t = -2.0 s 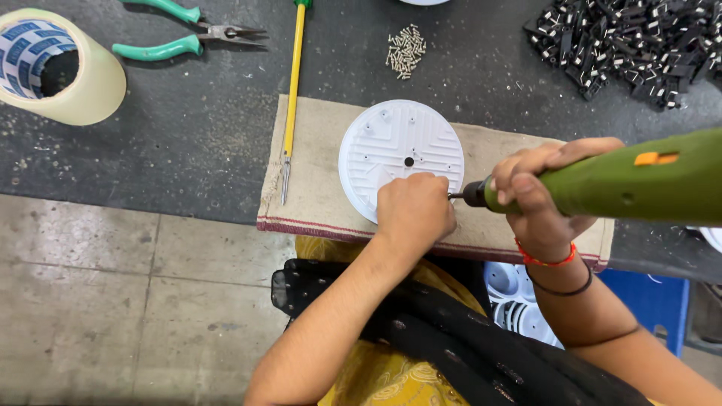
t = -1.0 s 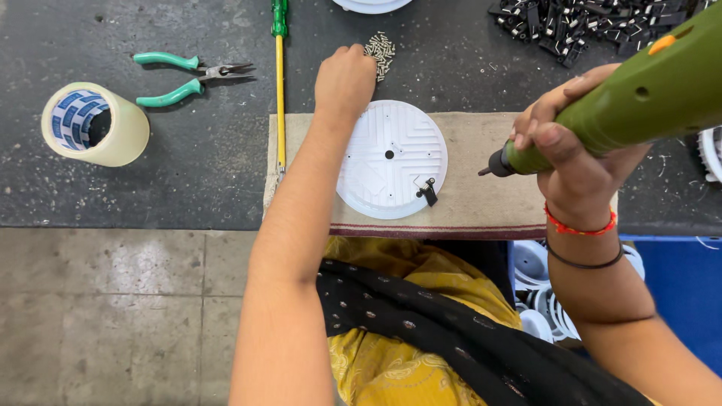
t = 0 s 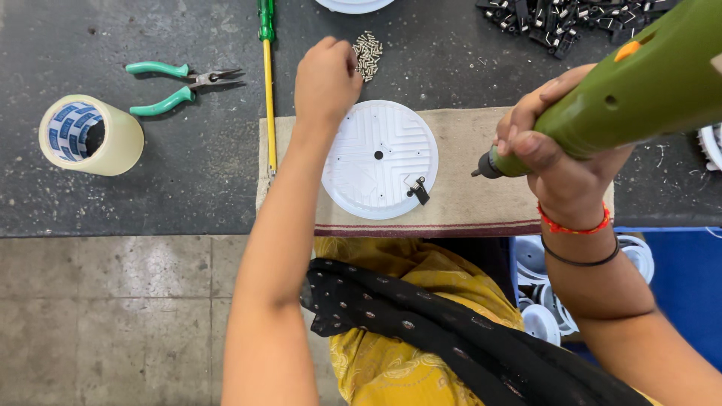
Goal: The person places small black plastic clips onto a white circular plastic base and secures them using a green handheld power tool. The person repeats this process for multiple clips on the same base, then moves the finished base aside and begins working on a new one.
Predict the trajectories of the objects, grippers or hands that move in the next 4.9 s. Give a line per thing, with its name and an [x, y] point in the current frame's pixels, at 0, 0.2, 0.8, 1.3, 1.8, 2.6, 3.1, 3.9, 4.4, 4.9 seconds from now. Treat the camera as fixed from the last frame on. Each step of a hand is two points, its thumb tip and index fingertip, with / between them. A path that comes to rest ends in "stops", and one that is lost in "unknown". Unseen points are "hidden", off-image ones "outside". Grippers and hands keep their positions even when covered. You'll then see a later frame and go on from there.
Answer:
green electric screwdriver: [620, 96] [623, 100] [618, 105] [621, 109] [603, 120] [562, 127] [558, 131] [546, 135] [576, 57] [655, 97]
white round plastic base: [379, 159] [379, 159] [379, 159] [379, 159] [379, 159] [380, 156] [378, 156] [380, 152] [384, 161] [419, 222]
small black clip: [419, 192] [419, 192] [419, 192] [419, 192] [419, 192] [419, 192] [419, 192] [419, 192] [428, 192] [443, 257]
left hand: [349, 68]/[350, 64] [390, 145]/[397, 137] [413, 193]/[419, 168] [424, 204]/[433, 185] [399, 208]/[389, 169] [412, 205]/[386, 167] [411, 207]/[386, 168] [412, 203]/[388, 167] [430, 243]/[409, 198] [429, 275]/[426, 241]
right hand: [517, 136]/[552, 100] [517, 140]/[553, 103] [508, 153]/[545, 111] [513, 153]/[551, 112] [484, 157]/[521, 127] [455, 156]/[484, 135] [452, 160]/[482, 136] [425, 178]/[445, 148] [478, 122]/[497, 90] [559, 181]/[605, 112]

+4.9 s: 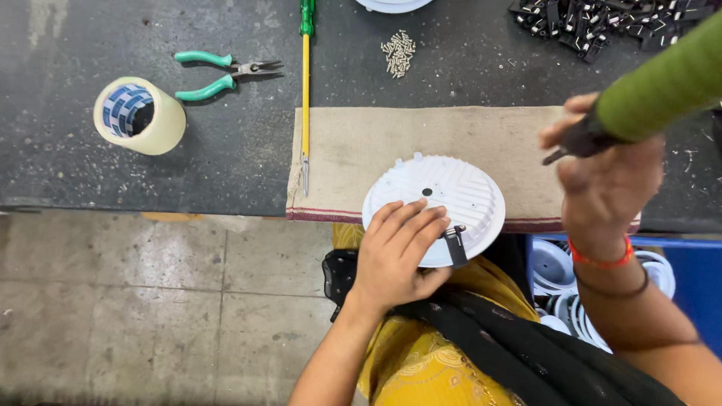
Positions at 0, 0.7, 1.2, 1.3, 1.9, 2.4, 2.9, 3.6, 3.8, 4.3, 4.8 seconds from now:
green electric screwdriver: [660, 90] outside stops
white round plastic base: [433, 210] [438, 199] [448, 203] [444, 191] [420, 173] [421, 161] [409, 156] stops
small black clip: [455, 244] [469, 209] [377, 173] [391, 160] [380, 139] [377, 115] stops
small black clip: hidden hidden hidden hidden hidden hidden hidden hidden hidden [539, 96] [449, 201]
left hand: [441, 259]/[438, 222] [456, 226]/[447, 193] [393, 196]/[395, 172] [383, 198]/[399, 178] [443, 204]/[401, 166] [454, 182]/[409, 147] [457, 219]/[445, 193] [453, 217]/[438, 186] [442, 205]/[425, 171] [441, 206]/[420, 174] [445, 208]/[449, 196]
right hand: [563, 164]/[608, 101] [458, 234]/[462, 193] [488, 216]/[492, 187] [474, 209]/[475, 185] [556, 45]/[545, 37] [537, 60]/[559, 51] [539, 56]/[559, 55] [523, 67]/[536, 58] [523, 63]/[538, 60] [554, 84]/[549, 85] [470, 210]/[465, 188]

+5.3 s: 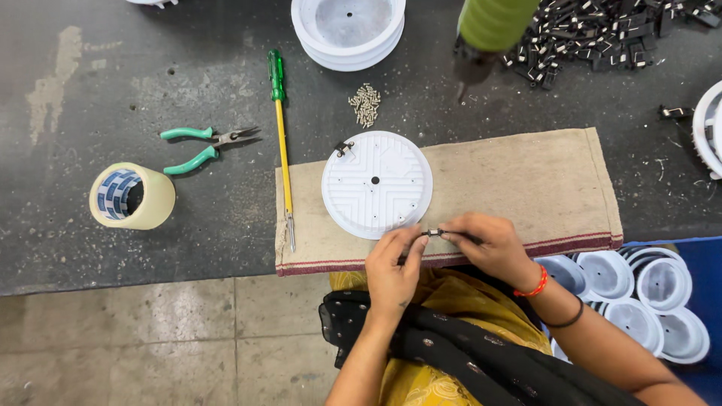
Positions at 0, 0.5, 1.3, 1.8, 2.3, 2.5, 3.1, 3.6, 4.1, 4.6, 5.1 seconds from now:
small black clip: [434, 232] [433, 231] [430, 251] [432, 257] [414, 216] [413, 217] [409, 216] [408, 216] [406, 217] [408, 215] [407, 210]
left hand: [423, 238]/[416, 227] [422, 236]/[422, 237] [409, 244]/[425, 249] [430, 270]/[413, 267] [409, 215]/[391, 205] [407, 217]/[393, 201] [397, 200]/[395, 190] [398, 198]/[399, 185] [396, 195]/[396, 186] [397, 201]/[389, 194] [395, 202]/[396, 198]
right hand: [448, 236]/[446, 225] [446, 229]/[443, 226] [445, 256]/[445, 254] [438, 264]/[436, 258] [413, 230]/[424, 221] [412, 231]/[424, 223] [420, 202]/[417, 195] [412, 191]/[423, 186] [420, 195]/[413, 189] [408, 191]/[417, 192] [412, 117]/[405, 115]

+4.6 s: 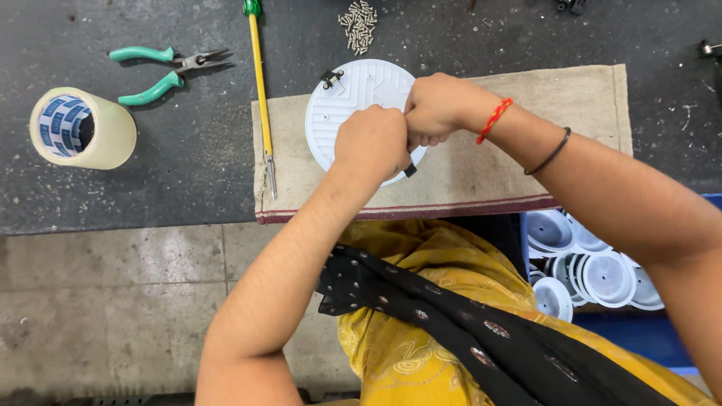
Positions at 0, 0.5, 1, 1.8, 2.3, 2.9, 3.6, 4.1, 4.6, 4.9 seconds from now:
green electric screwdriver: outside outside outside outside outside outside [591, 79] [578, 86] [576, 95] [564, 28]
left hand: [399, 152]/[390, 143] [396, 152]/[397, 149] [410, 155]/[404, 156] [407, 160]/[398, 161] stops
right hand: [411, 140]/[421, 142] [421, 51]/[413, 48] [381, 26]/[388, 18] [423, 144]/[420, 135] [417, 149]/[418, 142] outside [483, 96]/[509, 76] [466, 107]/[494, 79] [439, 123]/[464, 95] [429, 105]/[447, 76]

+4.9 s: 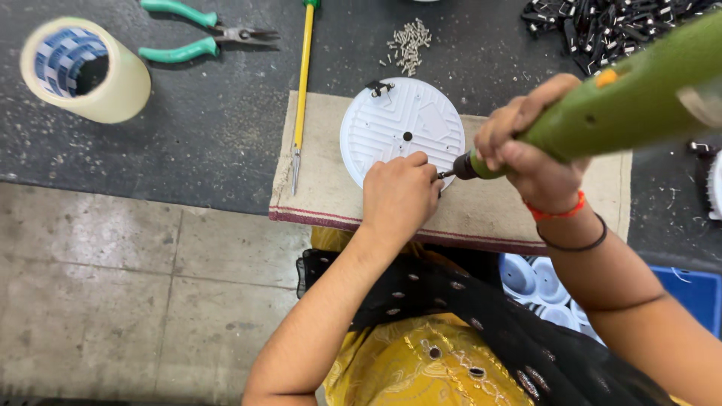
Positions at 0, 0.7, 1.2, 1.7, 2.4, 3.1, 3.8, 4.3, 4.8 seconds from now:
green electric screwdriver: [615, 107] [702, 97] [704, 103] [693, 115] [679, 127] [608, 133] [606, 141] [673, 79] outside
white round plastic base: [403, 139] [427, 147] [427, 147] [427, 147] [427, 147] [411, 147] [410, 139] [416, 164] [470, 227]
small black clip: [379, 87] [379, 87] [379, 87] [379, 87] [379, 87] [379, 87] [379, 87] [377, 104] [401, 157]
small black clip: [439, 187] [439, 192] [439, 192] [439, 192] [439, 192] [439, 192] [439, 192] [443, 202] [469, 236]
left hand: [440, 184]/[428, 187] [374, 69]/[372, 59] [379, 69]/[381, 68] [434, 191]/[436, 188] [430, 192]/[436, 174] [432, 204]/[416, 160] [434, 199]/[418, 157] [440, 230]/[438, 184] [450, 264]/[467, 226]
right hand: [504, 146]/[529, 124] [578, 133]/[614, 103] [587, 131]/[623, 101] [576, 143]/[617, 110] [557, 158]/[597, 125] [491, 157]/[523, 137] [473, 169]/[497, 149] [547, 144]/[566, 110] [654, 202]/[708, 148]

